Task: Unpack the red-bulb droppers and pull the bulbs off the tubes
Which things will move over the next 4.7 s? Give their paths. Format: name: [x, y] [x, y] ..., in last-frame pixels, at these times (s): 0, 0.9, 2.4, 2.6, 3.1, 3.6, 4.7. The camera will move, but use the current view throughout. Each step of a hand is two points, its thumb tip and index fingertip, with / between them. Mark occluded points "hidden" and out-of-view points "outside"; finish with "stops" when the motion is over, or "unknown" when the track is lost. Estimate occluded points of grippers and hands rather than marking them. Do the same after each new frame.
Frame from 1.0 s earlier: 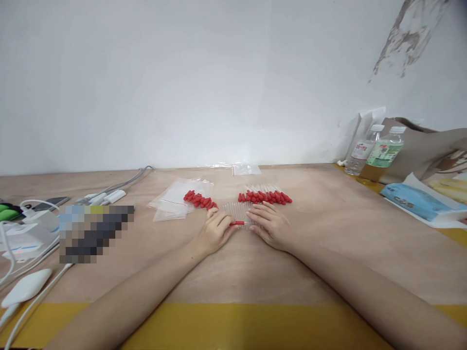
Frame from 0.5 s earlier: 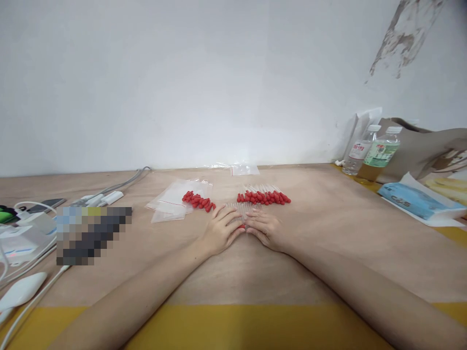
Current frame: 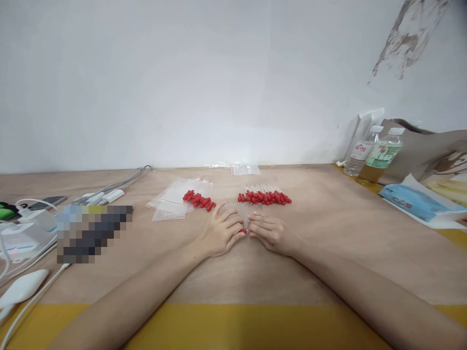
red rubber bulb: [243, 230] [243, 234] [183, 188] [182, 190] hidden hidden hidden
clear glass dropper tube: [251, 230] [250, 234] [266, 218] hidden hidden hidden hidden
red rubber bulb: [239, 198] [239, 198] [239, 198] [239, 198] [239, 198] hidden [244, 228]
left hand: [244, 233]/[241, 233] [246, 233]/[246, 230] [187, 183]/[182, 195] [187, 180]/[183, 191] [237, 193]/[232, 196] unknown
right hand: [253, 235]/[246, 230] [251, 235]/[243, 234] [269, 214]/[265, 213] [266, 216]/[263, 212] [270, 211]/[268, 204] [276, 205]/[274, 201] [254, 230]/[247, 224]

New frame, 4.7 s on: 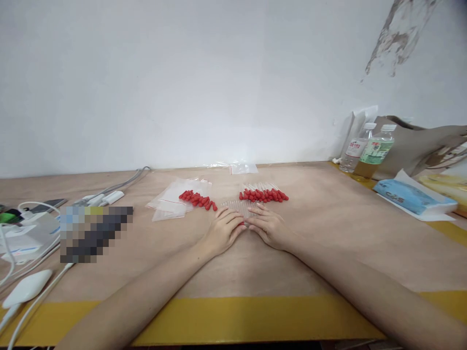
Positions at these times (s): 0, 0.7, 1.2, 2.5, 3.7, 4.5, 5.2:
red rubber bulb: [242, 225] [240, 232] [239, 234] hidden hidden hidden hidden
clear glass dropper tube: [250, 225] [248, 232] [249, 234] hidden hidden hidden hidden
red rubber bulb: [241, 196] [241, 196] [241, 196] [241, 196] [229, 222] [241, 229] [202, 203]
clear glass dropper tube: hidden hidden hidden hidden [247, 221] [248, 229] [271, 205]
left hand: [244, 227]/[247, 222] [242, 233]/[241, 235] [235, 233]/[235, 241] [237, 190]/[233, 191] [230, 226]/[232, 219] [242, 233]/[244, 231] [202, 205]/[207, 205]
right hand: [252, 227]/[244, 221] [253, 235]/[244, 232] [263, 236]/[250, 234] [272, 210]/[267, 213] [257, 224]/[252, 206] [249, 233]/[241, 230] [277, 209]/[271, 205]

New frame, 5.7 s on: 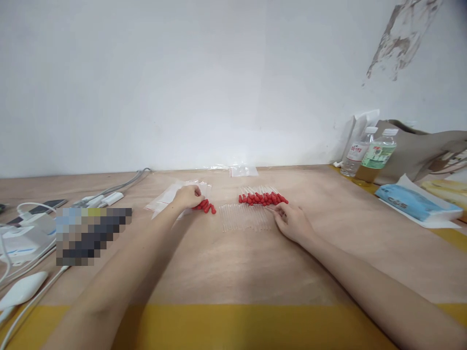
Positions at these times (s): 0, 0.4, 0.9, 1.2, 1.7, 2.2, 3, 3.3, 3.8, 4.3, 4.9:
red rubber bulb: [241, 199] [241, 199] [241, 197] [232, 195] [235, 230] [237, 231] [239, 238] [215, 226] [180, 193] stops
clear glass dropper tube: hidden hidden hidden [236, 184] [253, 227] [252, 230] [248, 237] [269, 224] [276, 213] hidden hidden
left hand: [202, 197]/[200, 196] [223, 194]/[223, 194] [244, 195]/[240, 201] [230, 199]/[227, 202] [230, 234]/[230, 234] [237, 238]/[237, 228] [240, 237]/[240, 239] [219, 225]/[223, 228] [185, 187]/[182, 191] [220, 191]/[218, 192] [250, 192]/[246, 198]
right hand: [278, 213]/[276, 213] [269, 217]/[267, 216] [268, 215]/[267, 214] [271, 212]/[269, 206] [258, 234]/[253, 211] [253, 232]/[247, 231] [252, 239]/[242, 237] [271, 225]/[260, 221] [281, 214]/[277, 212] [273, 216]/[269, 216] [270, 215]/[268, 213]

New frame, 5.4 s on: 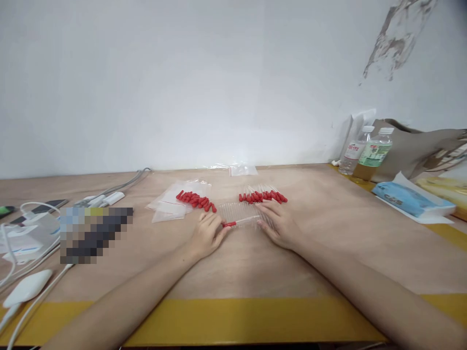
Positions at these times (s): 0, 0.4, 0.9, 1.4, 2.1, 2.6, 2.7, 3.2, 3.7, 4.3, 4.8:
red rubber bulb: [229, 225] [234, 228] [240, 234] [237, 238] [198, 208] [201, 212] stops
clear glass dropper tube: [248, 220] [249, 230] [248, 234] [248, 238] [279, 213] hidden hidden hidden hidden hidden hidden
red rubber bulb: hidden hidden hidden hidden hidden hidden hidden [248, 187] [227, 215] [238, 227] [237, 230]
clear glass dropper tube: hidden hidden hidden hidden hidden hidden hidden hidden [242, 205] [251, 225] [248, 231]
left hand: [228, 226]/[225, 226] [235, 232]/[235, 226] [240, 236]/[240, 238] [238, 238]/[236, 247] [205, 212]/[202, 209] [240, 202]/[236, 201] [251, 199]/[245, 197] [251, 189]/[251, 188] [223, 223]/[222, 214] [234, 232]/[237, 223] [240, 232]/[244, 229]
right hand: [261, 221]/[255, 206] [249, 231]/[242, 227] [251, 236]/[242, 234] [259, 239]/[248, 238] [283, 212]/[279, 210] [270, 212]/[267, 211] [273, 209]/[269, 206] [273, 207]/[270, 202] [274, 207]/[270, 200] [253, 227]/[249, 225] [253, 232]/[247, 231]

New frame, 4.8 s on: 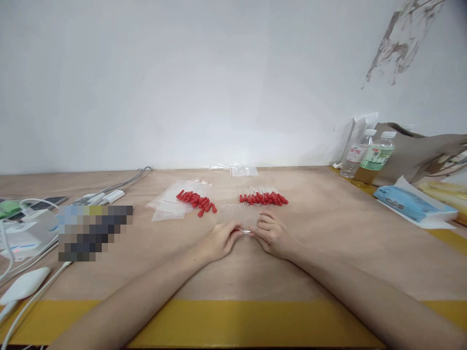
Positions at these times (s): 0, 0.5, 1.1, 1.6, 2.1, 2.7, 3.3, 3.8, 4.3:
red rubber bulb: [238, 231] [184, 210] [192, 215] hidden hidden hidden hidden hidden hidden
clear glass dropper tube: [249, 232] [270, 210] [276, 214] hidden hidden hidden hidden hidden hidden
red rubber bulb: hidden hidden hidden hidden [255, 191] [240, 205] [236, 232] [235, 235] [234, 239]
clear glass dropper tube: hidden hidden hidden hidden [260, 192] [255, 197] [250, 232] [246, 236] [245, 242]
left hand: [240, 233]/[244, 231] [194, 207]/[195, 206] [192, 218]/[197, 211] [201, 209]/[201, 204] [263, 193]/[258, 189] [240, 206]/[237, 201] [232, 236]/[232, 229] [239, 238]/[245, 223] [236, 240]/[244, 231]
right hand: [253, 233]/[248, 233] [277, 212]/[270, 209] [281, 214]/[278, 214] [277, 214]/[274, 211] [282, 209]/[278, 209] [281, 206]/[282, 192] [251, 235]/[246, 233] [249, 238]/[243, 237] [254, 242]/[245, 242]

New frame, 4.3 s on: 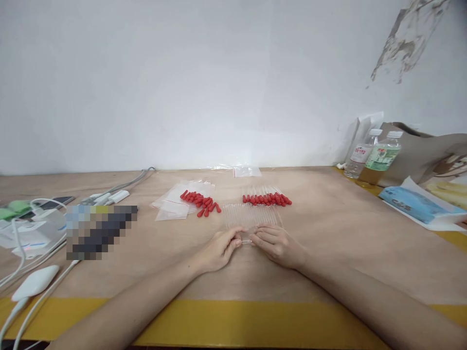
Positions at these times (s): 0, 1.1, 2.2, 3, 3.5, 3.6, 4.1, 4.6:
red rubber bulb: [238, 239] [195, 215] [200, 213] hidden hidden hidden hidden hidden
clear glass dropper tube: [249, 242] [284, 216] hidden hidden hidden hidden hidden hidden
red rubber bulb: hidden hidden [254, 198] [239, 229] [242, 233] [243, 234] [242, 238] [197, 201]
clear glass dropper tube: hidden hidden [256, 190] [253, 229] [250, 233] [251, 234] [249, 238] [276, 211]
left hand: [240, 241]/[248, 231] [196, 220]/[197, 210] [256, 200]/[255, 198] [234, 234]/[237, 226] [245, 236]/[248, 232] [245, 236]/[248, 234] [243, 240]/[239, 245] [200, 202]/[202, 203]
right hand: [258, 243]/[249, 243] [289, 214]/[284, 210] [280, 215]/[276, 213] [254, 233]/[249, 225] [251, 235]/[247, 231] [252, 235]/[248, 232] [256, 240]/[250, 240] [278, 212]/[271, 205]

